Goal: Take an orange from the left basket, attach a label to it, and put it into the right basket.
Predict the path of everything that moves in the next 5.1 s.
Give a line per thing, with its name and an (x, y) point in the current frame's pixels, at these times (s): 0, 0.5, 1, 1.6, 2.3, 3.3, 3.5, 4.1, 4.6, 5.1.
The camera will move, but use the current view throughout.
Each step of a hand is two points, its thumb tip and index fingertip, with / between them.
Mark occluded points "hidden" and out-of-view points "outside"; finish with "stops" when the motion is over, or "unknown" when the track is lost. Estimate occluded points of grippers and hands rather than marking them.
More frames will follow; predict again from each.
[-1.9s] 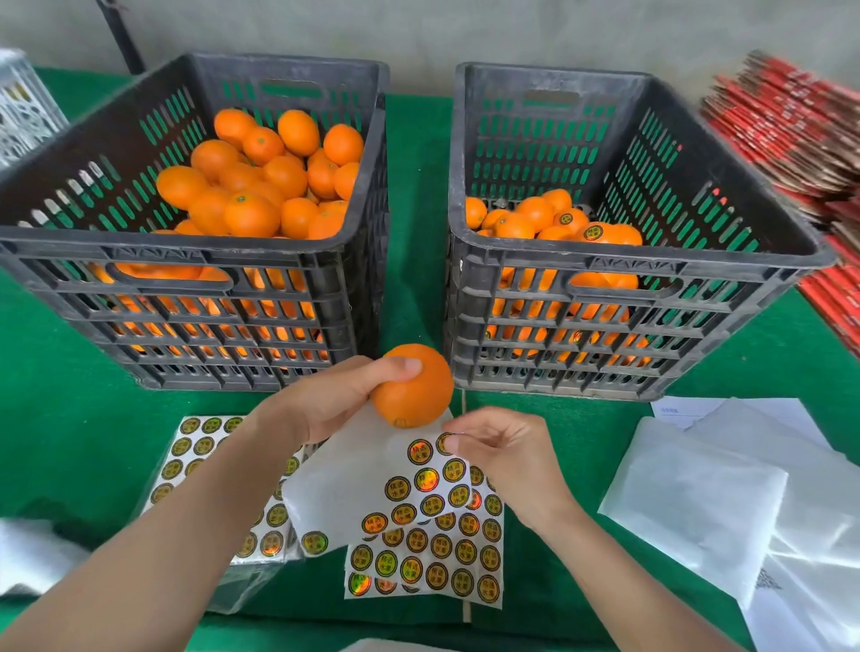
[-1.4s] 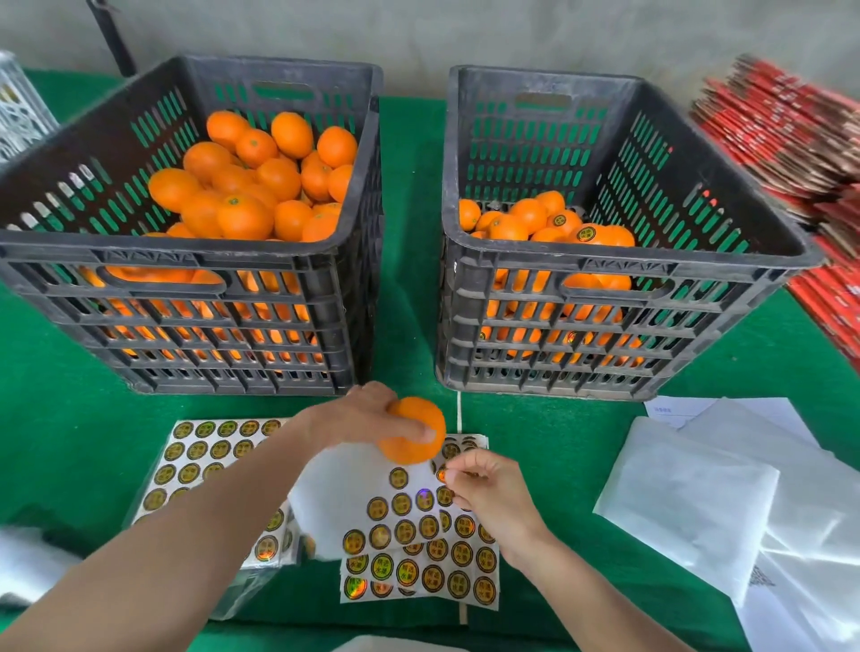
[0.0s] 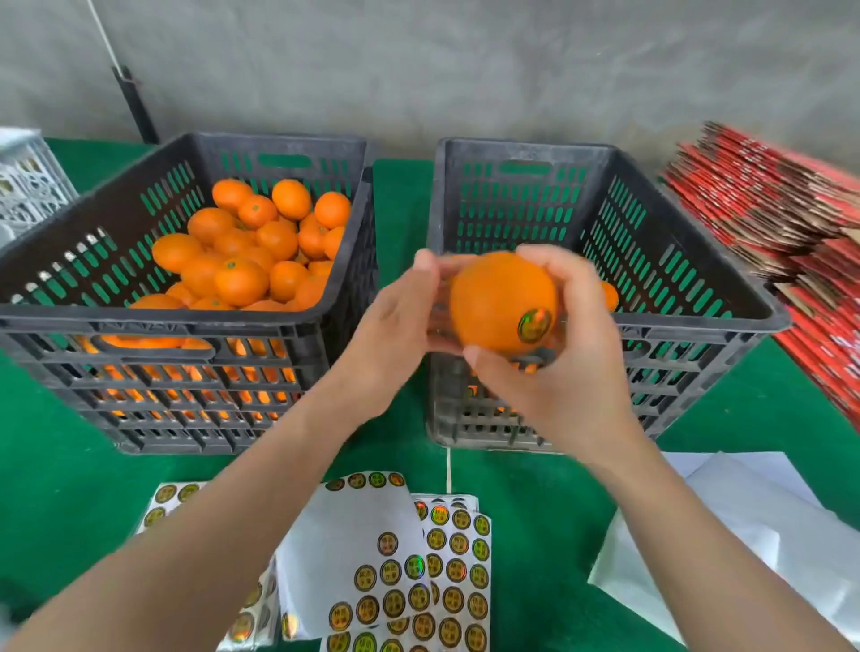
orange: (503, 304) (545, 268) hidden hidden hidden hidden hidden hidden hidden hidden
orange: hidden hidden hidden hidden hidden (311, 295) (322, 303) (320, 243) (393, 283) (428, 306)
partly used sticker sheet: (353, 554) (353, 554) (353, 554) (350, 548) (355, 540) (394, 511) stops
round holographic sticker: hidden hidden hidden hidden (398, 512) hidden hidden (296, 117) (417, 288) (455, 290)
left hand: (439, 252)/(484, 269) (494, 279)/(495, 267) (467, 271)/(479, 258) (379, 519)/(343, 455) (398, 482)/(401, 480) (249, 271)/(259, 263) (248, 265)/(251, 253) (304, 223)/(328, 223) (366, 260)/(398, 258) (404, 289)/(430, 286)
right hand: (465, 355)/(511, 255) (561, 270)/(543, 249) (455, 304)/(450, 305) (401, 530)/(396, 513) (399, 507)/(393, 498) (298, 272)/(273, 241) (311, 319)/(283, 271) (303, 261)/(297, 120) (411, 279)/(416, 288) (440, 286)/(442, 273)

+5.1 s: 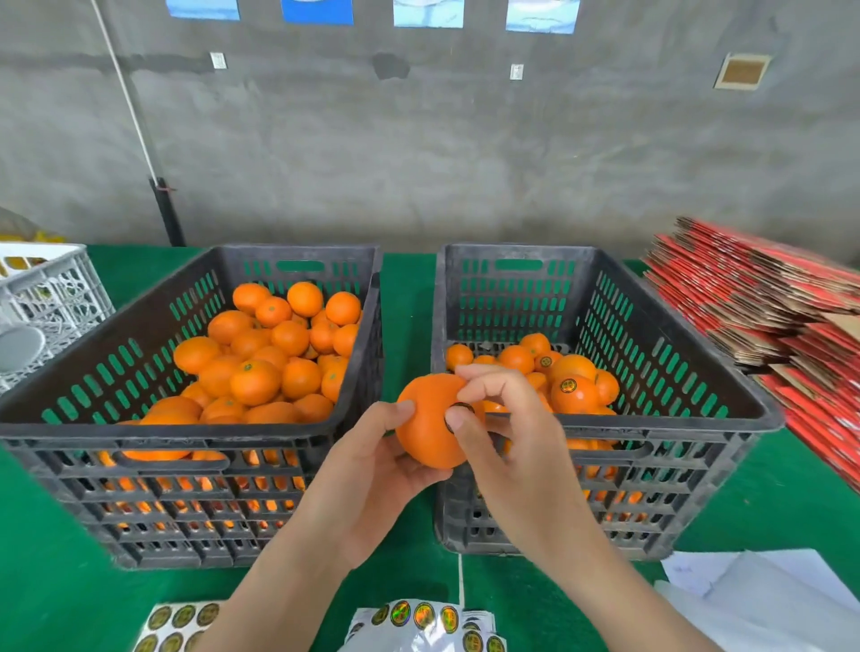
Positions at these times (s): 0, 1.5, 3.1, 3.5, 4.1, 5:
orange: (435, 421) (528, 358) stops
orange: hidden hidden hidden hidden (275, 384) (351, 418)
partly used sticker sheet: (407, 629) (407, 629) outside outside stops
round holographic sticker: hidden hidden (418, 562) hidden hidden (400, 431)
left hand: (414, 410)/(436, 396) (441, 391)/(457, 366) (435, 588)/(409, 610) (249, 377)/(259, 366) (273, 409)/(297, 356) (352, 417)/(372, 366)
right hand: (446, 408)/(448, 395) (411, 555)/(424, 559) (421, 562)/(422, 569) (303, 370)/(290, 341) (316, 362)/(305, 334) (398, 423)/(404, 439)

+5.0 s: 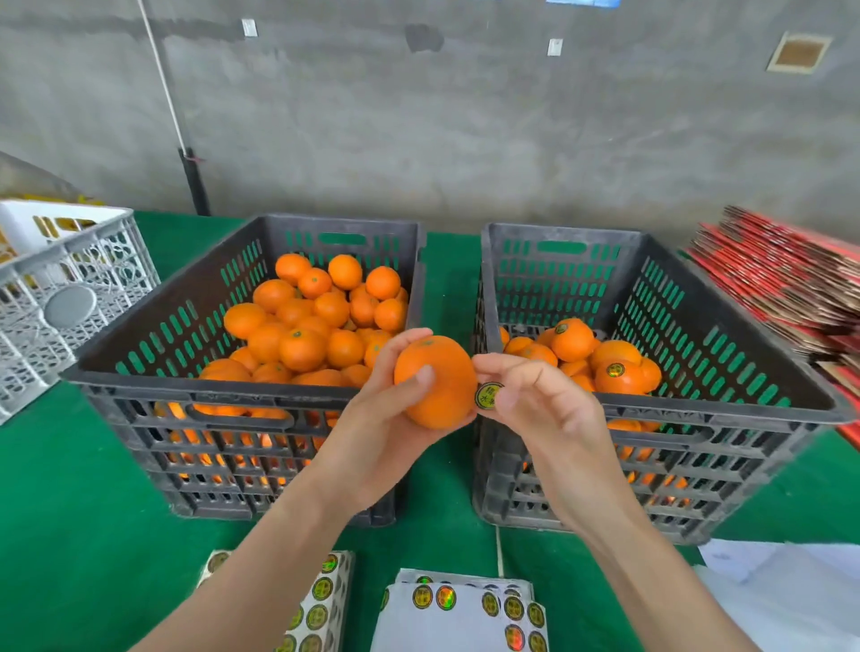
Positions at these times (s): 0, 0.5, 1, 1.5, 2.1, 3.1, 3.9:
orange: (434, 382) (466, 438) (518, 420) (534, 311) hidden hidden hidden
partly used sticker sheet: (441, 620) (441, 620) (441, 620) (441, 620) (441, 620) outside outside
round holographic sticker: (489, 395) (490, 451) (537, 429) hidden hidden hidden hidden
round holographic sticker: hidden hidden hidden hidden hidden (457, 571) (462, 598)
left hand: (446, 378)/(447, 334) (465, 415)/(482, 400) (522, 387)/(529, 387) (533, 344)/(542, 341) (511, 324)/(522, 313) (438, 573)/(448, 585) (455, 577)/(443, 568)
right hand: (488, 387)/(491, 403) (487, 441)/(499, 454) (490, 472)/(507, 369) (529, 330)/(537, 293) (519, 260)/(522, 248) (459, 566)/(462, 552) (471, 587)/(470, 598)

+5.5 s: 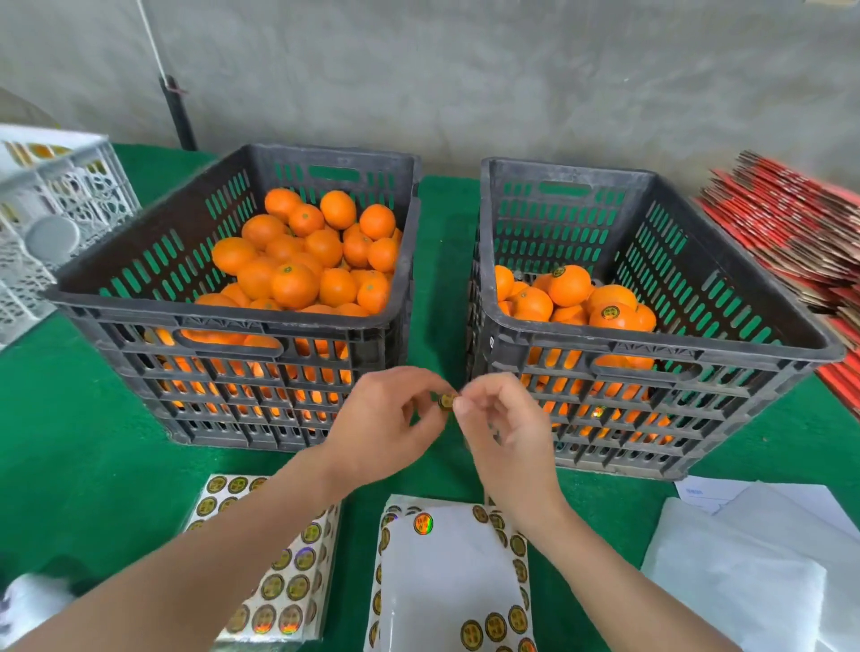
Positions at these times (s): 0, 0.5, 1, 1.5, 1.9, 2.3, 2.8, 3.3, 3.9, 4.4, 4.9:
orange: hidden hidden (327, 253) (388, 254) (444, 292) (503, 304) (611, 233) hidden hidden hidden hidden
orange: (294, 285) (294, 285) (294, 285) (294, 285) (294, 285) (294, 285) (294, 285) (294, 285) (297, 285) (299, 285) (307, 182)
round holographic sticker: (447, 401) (392, 306) (349, 232) (418, 259) (468, 292) (523, 311) hidden hidden hidden hidden hidden
right hand: (454, 396)/(455, 400) (360, 264)/(337, 240) (353, 250)/(354, 236) (417, 256)/(421, 262) (461, 283)/(473, 293) (494, 328)/(523, 245) (607, 245)/(623, 209) (598, 279)/(604, 250) (397, 254)/(384, 238) (361, 276)/(347, 246) (403, 318)/(399, 285)

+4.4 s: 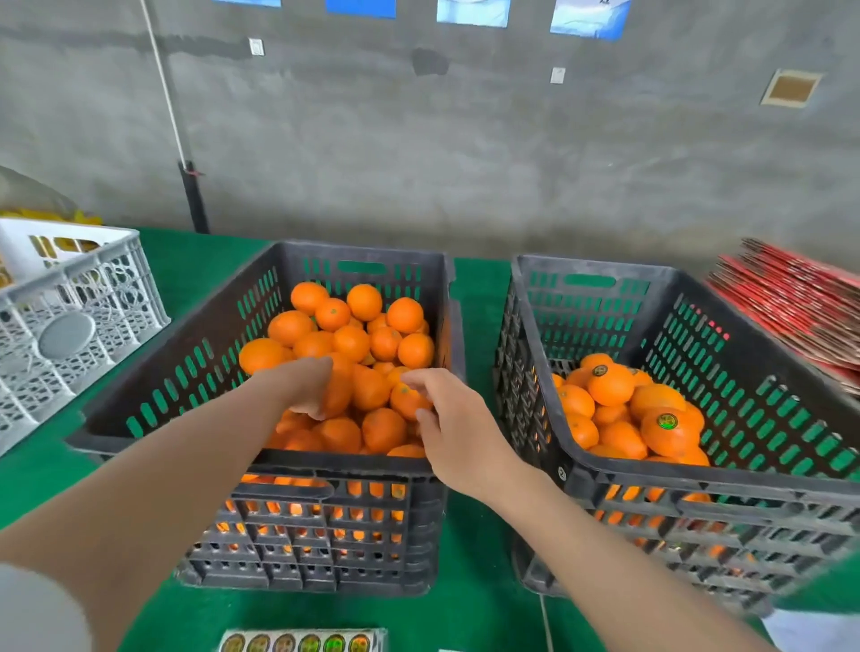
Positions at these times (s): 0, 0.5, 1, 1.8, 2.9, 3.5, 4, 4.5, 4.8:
orange: (331, 390) (391, 332) (474, 625) (500, 651) (523, 647) outside (641, 366) hidden hidden
round holographic sticker: hidden hidden hidden outside outside outside (661, 363) hidden hidden
left hand: (326, 417)/(326, 366) (402, 347)/(403, 285) (502, 613)/(462, 593) (491, 616)/(497, 613) outside/(520, 594) outside/(548, 597) (596, 387)/(604, 373) (601, 399)/(604, 376) (382, 375)/(387, 360)
right hand: (417, 401)/(401, 366) (475, 459)/(467, 418) outside outside outside outside/(584, 585) (635, 393)/(638, 339) (619, 368)/(606, 318) (485, 396)/(471, 382)

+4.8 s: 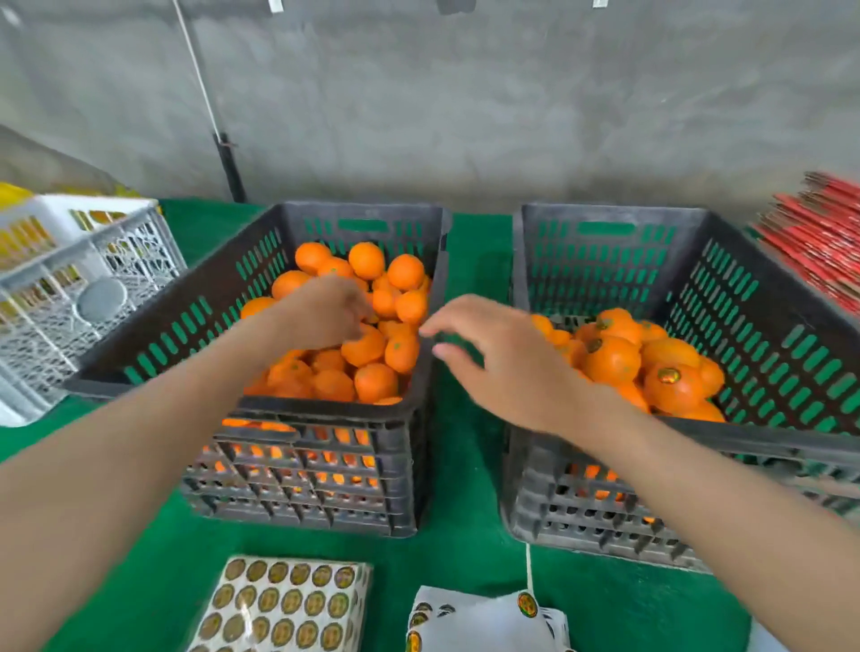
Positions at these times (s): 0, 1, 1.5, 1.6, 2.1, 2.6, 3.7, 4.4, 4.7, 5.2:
orange: hidden hidden hidden hidden hidden hidden (338, 333) (462, 512) (432, 573) (493, 611)
partly used sticker sheet: (484, 629) (484, 629) (484, 629) (484, 629) (484, 629) (484, 629) (484, 629) (484, 629) (484, 629) outside
left hand: (359, 329)/(366, 314) (294, 397)/(279, 386) (318, 398)/(303, 387) unknown
right hand: (441, 345)/(428, 331) (348, 355)/(351, 335) (293, 361)/(290, 317) (297, 354)/(294, 317) (350, 331)/(341, 333) (321, 286)/(341, 258) (330, 317)/(347, 342) (450, 429)/(482, 526) (551, 585)/(527, 559) (513, 592)/(513, 592)

